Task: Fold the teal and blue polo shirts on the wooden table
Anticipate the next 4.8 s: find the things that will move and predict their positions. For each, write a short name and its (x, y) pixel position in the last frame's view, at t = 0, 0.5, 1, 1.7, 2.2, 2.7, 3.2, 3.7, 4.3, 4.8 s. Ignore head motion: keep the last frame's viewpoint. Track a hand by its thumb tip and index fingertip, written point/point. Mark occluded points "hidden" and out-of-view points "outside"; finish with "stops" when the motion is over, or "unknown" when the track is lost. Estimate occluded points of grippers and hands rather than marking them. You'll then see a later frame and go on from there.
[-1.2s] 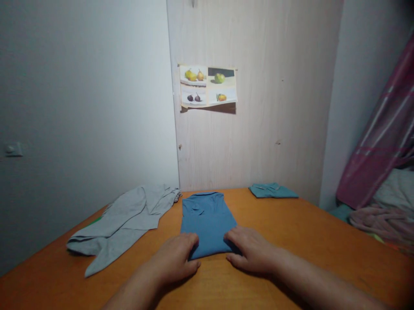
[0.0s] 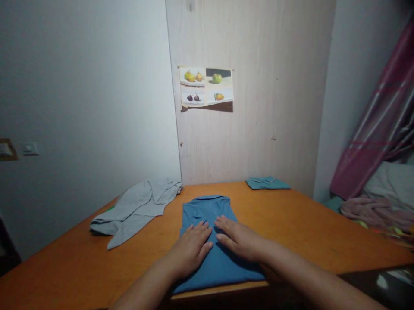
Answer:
blue polo shirt: (214, 245) (212, 240) (209, 237) (208, 236) (209, 237) (209, 237) (211, 239) (209, 237) stops
left hand: (213, 246)/(214, 231) (200, 219)/(203, 221) (187, 215)/(189, 214) (197, 214)/(197, 211) (185, 212)/(185, 210) (188, 217)/(186, 213) unknown
right hand: (218, 240)/(214, 225) (221, 238)/(215, 230) (207, 218)/(210, 223) (206, 220)/(202, 203) (207, 217)/(201, 212) (206, 218)/(202, 217) (207, 223)/(205, 214) (198, 231)/(192, 220) (194, 240)/(187, 225) (194, 247)/(186, 227)

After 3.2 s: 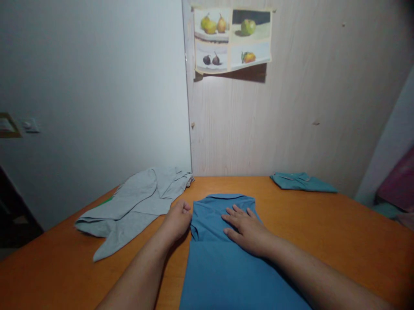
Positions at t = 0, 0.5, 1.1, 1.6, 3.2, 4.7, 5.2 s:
blue polo shirt: (230, 255) (229, 257) (228, 258) (230, 257) (231, 253) (231, 246) (232, 254)
right hand: (225, 233)/(221, 218) (216, 251)/(206, 229) (211, 270)/(199, 238) (210, 282)/(198, 241) (238, 198)/(235, 202) (237, 212)/(232, 206) (247, 207)/(244, 209)

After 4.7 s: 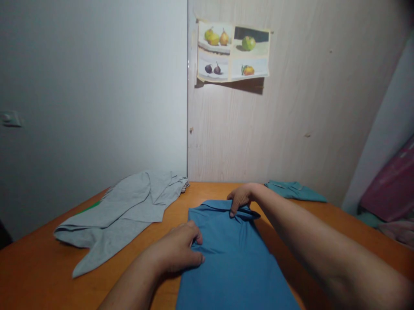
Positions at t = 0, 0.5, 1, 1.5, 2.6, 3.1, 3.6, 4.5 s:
blue polo shirt: (228, 257) (229, 266) outside outside outside (247, 289) (277, 296) (247, 281)
left hand: (198, 260)/(202, 245) (193, 249)/(193, 244) (192, 256)/(187, 246) (189, 289)/(198, 245) outside (204, 270)/(204, 272) (235, 270)/(235, 261) (212, 221)/(211, 220)
right hand: (234, 220)/(229, 214) (245, 216)/(242, 217) (281, 291)/(272, 287) outside/(273, 291) (280, 253)/(268, 242) (269, 260)/(257, 240) (317, 284)/(311, 285) (270, 232)/(267, 235)

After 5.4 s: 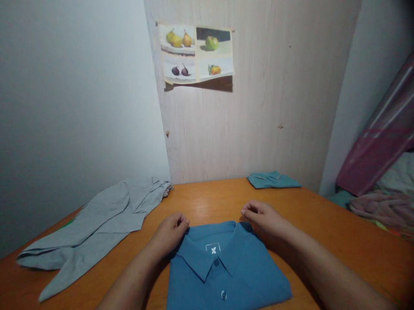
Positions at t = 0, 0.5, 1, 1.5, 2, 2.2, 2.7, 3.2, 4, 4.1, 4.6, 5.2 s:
blue polo shirt: (224, 267) (225, 270) (224, 256) (226, 258) stops
left hand: (190, 220)/(185, 229) (190, 242)/(185, 239) (194, 212)/(191, 220) (196, 215)/(193, 214) (181, 226)/(176, 232) (186, 238)/(182, 238) (190, 228)/(186, 227) (185, 222)/(183, 224) (186, 231)/(185, 231) (185, 229)/(185, 231) (189, 228)/(184, 232) (184, 217)/(187, 217)
right hand: (242, 212)/(245, 218) (239, 242)/(235, 231) (236, 217)/(238, 218) (235, 219)/(239, 220) (236, 217)/(236, 214) (236, 217)/(236, 216) (237, 216)/(237, 215) (238, 216)/(237, 216) (239, 215)/(238, 215) stops

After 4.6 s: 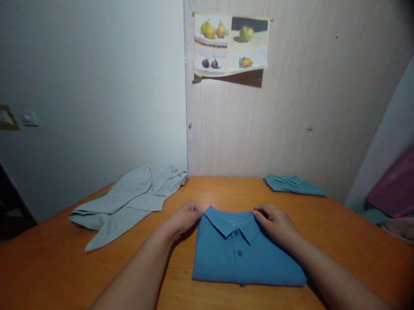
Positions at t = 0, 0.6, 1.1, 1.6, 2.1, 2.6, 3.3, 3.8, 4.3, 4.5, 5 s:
blue polo shirt: (242, 251) (242, 250) (238, 252) (238, 250) (237, 244) (239, 244) (244, 240) (245, 242) (246, 243) stops
left hand: (205, 216)/(201, 219) (202, 205)/(204, 206) (225, 229)/(219, 212) (233, 210)/(231, 202) (260, 216)/(261, 213) (261, 221)/(264, 212) (262, 211)/(253, 216) (262, 209)/(262, 215) (263, 205)/(260, 215) (260, 200)/(259, 212) (260, 204)/(257, 213)
right hand: (255, 212)/(253, 213) (257, 210)/(254, 211) (268, 203)/(267, 208) (275, 211)/(279, 217) (270, 220)/(276, 226) (270, 222)/(268, 219) (271, 222)/(279, 229) (267, 236)/(277, 239) (262, 225)/(275, 232) (263, 227)/(273, 232) (271, 225)/(269, 221)

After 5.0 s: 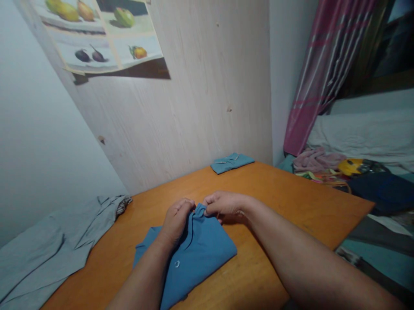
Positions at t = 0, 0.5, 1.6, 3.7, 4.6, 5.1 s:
left hand: (193, 202)/(194, 212) (201, 214)/(200, 217) (202, 209)/(199, 213) (196, 212)/(194, 206) (206, 220)/(211, 220) (204, 218)/(207, 217)
right hand: (209, 217)/(206, 214) (212, 212)/(209, 208) (203, 209)/(207, 213) (210, 212)/(211, 212) (214, 212)/(214, 214) (217, 213)/(216, 213)

